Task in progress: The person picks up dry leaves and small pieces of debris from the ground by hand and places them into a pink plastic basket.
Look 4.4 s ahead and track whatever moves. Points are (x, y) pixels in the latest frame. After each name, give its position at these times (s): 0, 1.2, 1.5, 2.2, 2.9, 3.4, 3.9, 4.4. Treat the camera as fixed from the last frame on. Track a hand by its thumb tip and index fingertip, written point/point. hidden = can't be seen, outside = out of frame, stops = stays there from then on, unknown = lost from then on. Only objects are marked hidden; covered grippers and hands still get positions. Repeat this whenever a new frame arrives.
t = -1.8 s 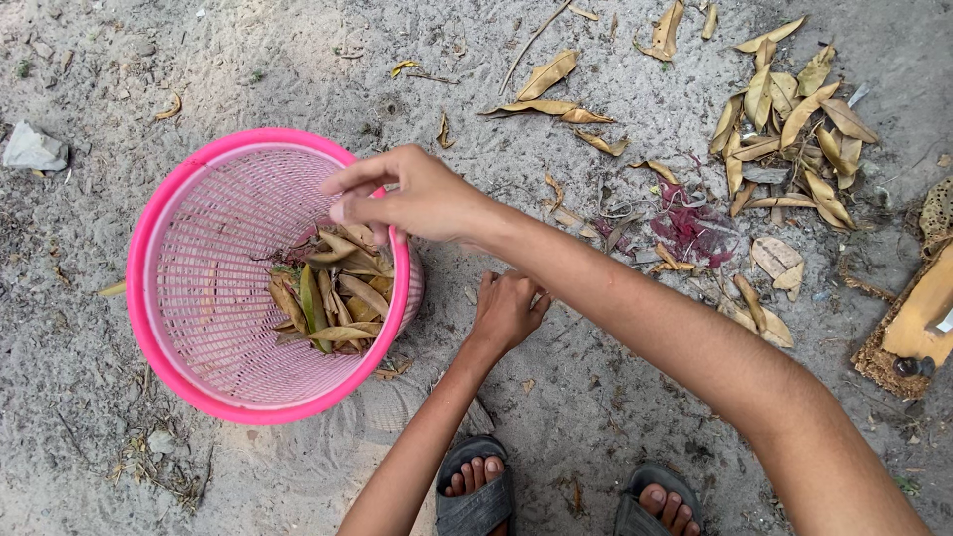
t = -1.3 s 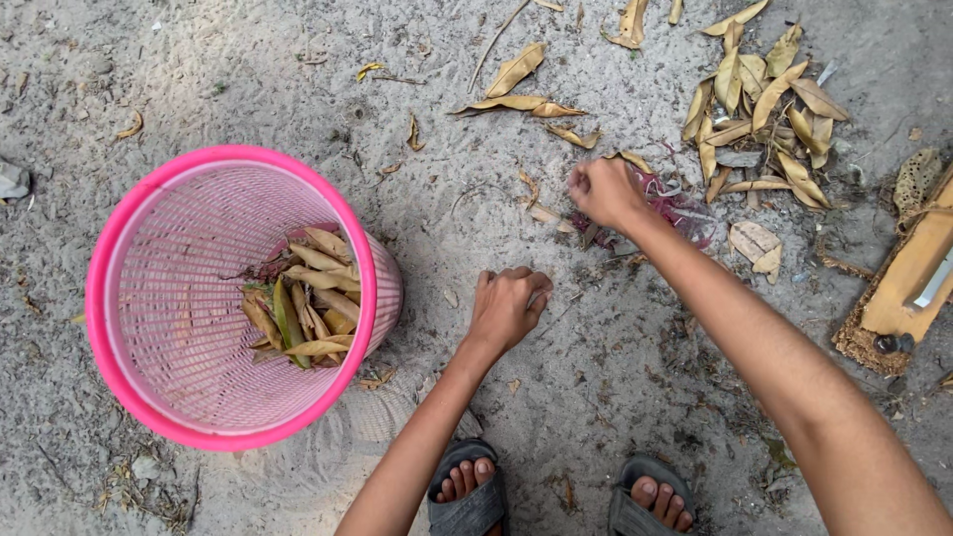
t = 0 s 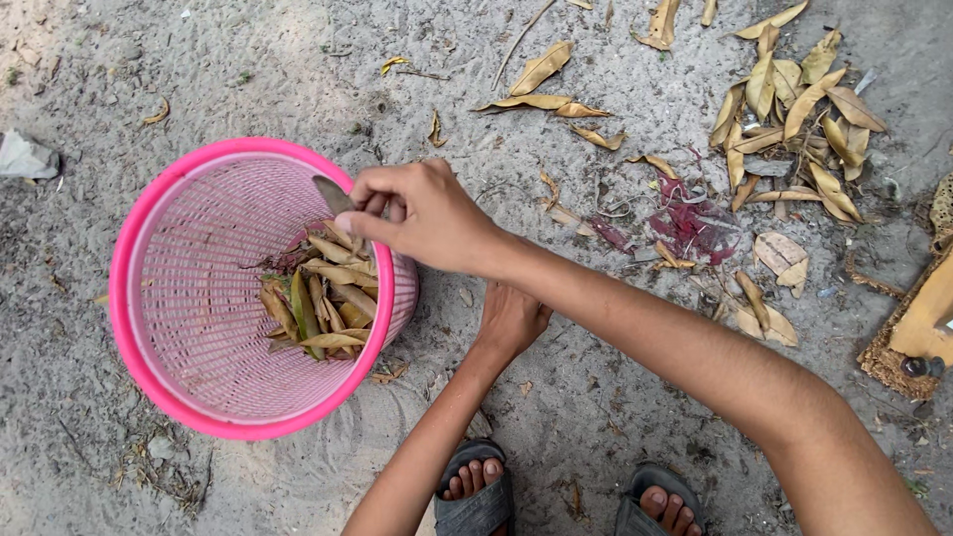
long pale tan leaf: (569, 220) (555, 182) (558, 183) (580, 165) (249, 181) (330, 266) hidden hidden
broad pale veined leaf: (782, 259) (782, 259) (782, 259) (782, 259) (782, 259) (782, 259) (782, 259) (739, 279)
left hand: (542, 303)/(545, 283) (541, 304)/(544, 286) (540, 305)/(545, 285) (543, 303)/(548, 290) (549, 314)/(550, 294) (542, 314)/(549, 288) (574, 320)/(589, 307) (605, 353)/(629, 347)
right hand: (345, 222)/(351, 215) (572, 199)/(552, 192) (568, 202)/(556, 198) (603, 147)/(600, 141) (319, 245)/(314, 238) (399, 224)/(394, 219) (690, 213)/(695, 208) (736, 306)/(752, 267)

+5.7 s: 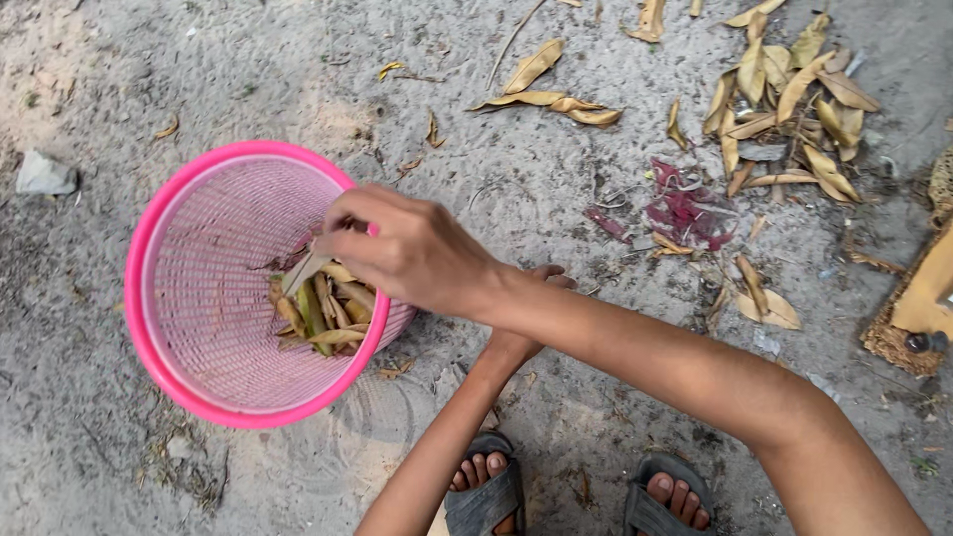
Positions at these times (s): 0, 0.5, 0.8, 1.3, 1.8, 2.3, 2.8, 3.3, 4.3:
broad tan oval leaf: (768, 308) (768, 308) (732, 311) (701, 312) (695, 262) (608, 282) (361, 253) (273, 291) (333, 291)
narrow rolled yellow leaf: (752, 283) (752, 283) (752, 283) (752, 283) (752, 283) (752, 283) (752, 283) (752, 283) (665, 245)
left hand: (569, 309)/(573, 287) (557, 315)/(569, 297) (600, 327)/(611, 315) (619, 345)/(634, 335) (616, 340)/(629, 329) (584, 298)/(576, 294) (526, 286)/(518, 274) (548, 282)/(549, 269) (593, 309)/(608, 298)
right hand: (342, 244)/(322, 247) (527, 204)/(504, 192) (682, 233)/(684, 218) (720, 327)/(725, 301) (693, 270)/(703, 263) (618, 263)/(611, 250) (366, 242)/(348, 241) (355, 331)/(319, 332) (665, 262)/(670, 258)

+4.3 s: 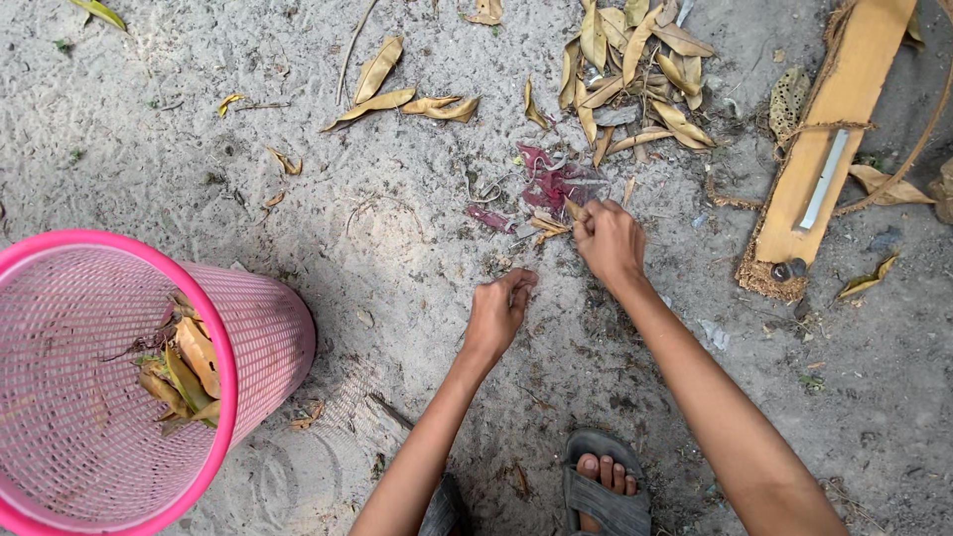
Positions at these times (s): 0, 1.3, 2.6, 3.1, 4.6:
narrow rolled yellow leaf: (576, 211) (214, 377) stops
small curled tan leaf: (543, 225) (543, 225) (144, 353) hidden hidden
thin orange leaf piece: (555, 232) (555, 232) (555, 232) (555, 232) (165, 337)
left hand: (521, 290)/(533, 276) (480, 285)/(492, 269) (480, 294)/(495, 275) (485, 296)/(491, 283) (491, 288)/(495, 272)
right hand: (584, 227)/(588, 222) (414, 184)/(406, 179) (214, 337)/(204, 326) (378, 211)/(376, 200) (232, 335)/(210, 331)

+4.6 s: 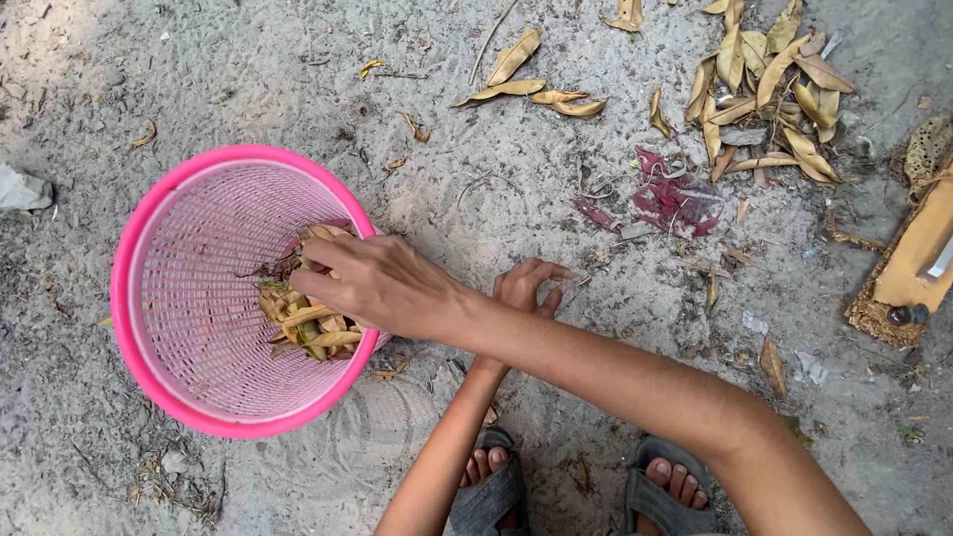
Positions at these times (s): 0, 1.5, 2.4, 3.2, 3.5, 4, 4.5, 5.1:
small narrow brown leaf: (712, 292) (676, 279) (589, 203) hidden hidden hidden hidden hidden
pointed brown leaf: (771, 365) (771, 365) (771, 365) (771, 365) (773, 376) (776, 392) hidden hidden
left hand: (557, 292)/(564, 277) (616, 319)/(630, 306) (583, 306)/(595, 290) (554, 268)/(558, 249) (633, 281)/(645, 267) (726, 366)/(752, 360) (707, 367)/(720, 367) (682, 284)/(701, 272)
right hand: (323, 284)/(307, 275) (676, 292)/(681, 284) (582, 221)/(585, 200) (415, 228)/(407, 213) (654, 229)/(655, 213) (807, 328)/(815, 313) (784, 341)/(787, 321) (724, 322)/(723, 305)

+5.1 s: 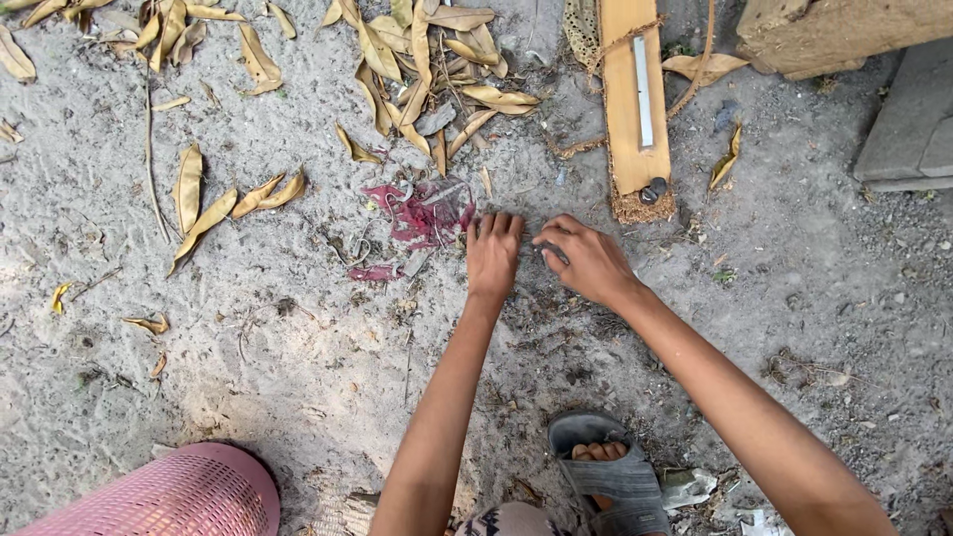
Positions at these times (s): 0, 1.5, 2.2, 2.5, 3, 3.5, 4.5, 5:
pink plastic basket: (167, 497) (167, 497) (167, 497) (167, 497) outside outside outside outside
pointed brown leaf: hidden (254, 343) outside hidden hidden hidden hidden hidden
small tan leaf fragment: hidden (338, 280) outside hidden hidden hidden hidden hidden
left hand: (510, 240)/(516, 221) (323, 321)/(310, 313) outside outside outside (20, 526)/outside outside outside
right hand: (548, 254)/(539, 241) (370, 269)/(362, 262) outside (73, 506)/(18, 487) (118, 404)/(153, 392) outside/(36, 346) outside (204, 517)/(188, 524)

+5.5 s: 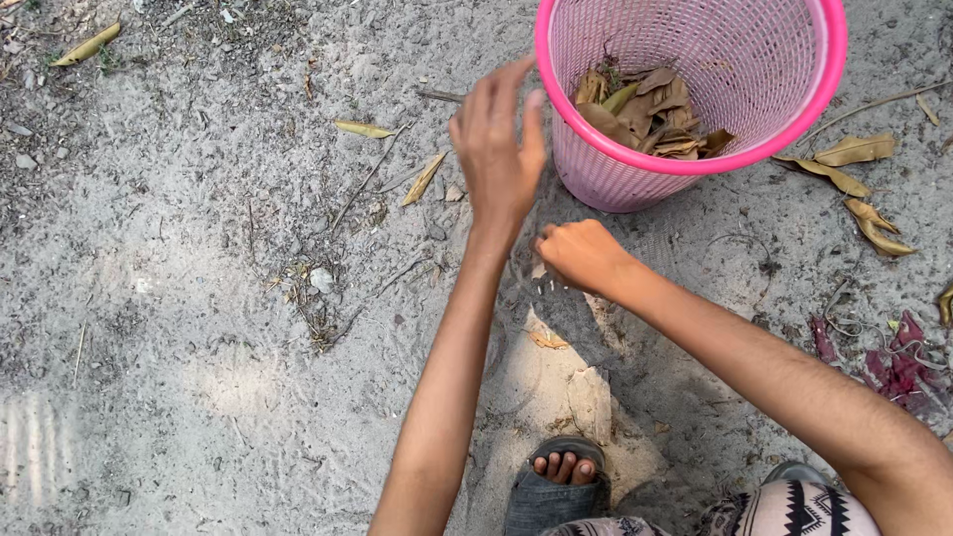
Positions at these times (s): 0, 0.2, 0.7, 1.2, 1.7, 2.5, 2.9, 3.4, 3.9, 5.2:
slender pale yellow leaf: (423, 179) (425, 182) (430, 187) (599, 60) hidden hidden hidden hidden hidden hidden
crumpled orange leaf scrap: (546, 339) (546, 339) (546, 339) (546, 339) (546, 339) (529, 273) (611, 75) hidden hidden hidden
curled yellow-brown leaf: (883, 240) (883, 240) (883, 240) (883, 240) (883, 240) (883, 240) (883, 240) (883, 240) (855, 186) hidden
left hand: (535, 99)/(525, 61) (457, 186)/(445, 158) (434, 227)/(433, 204) (572, 127)/(580, 95) (552, 274)/(548, 260) (534, 281)/(535, 272) (609, 103)/(615, 74) (775, 160)/(803, 132) (769, 258)/(757, 248) (703, 225)/(682, 225)
right hand: (555, 260)/(547, 249) (566, 251)/(555, 238) (551, 268)/(544, 263) (558, 277)/(556, 272) (580, 265)/(579, 261) (592, 274)/(579, 266) (624, 270)/(620, 265) (745, 211)/(742, 207) (823, 222)/(835, 189) (839, 10)/outside

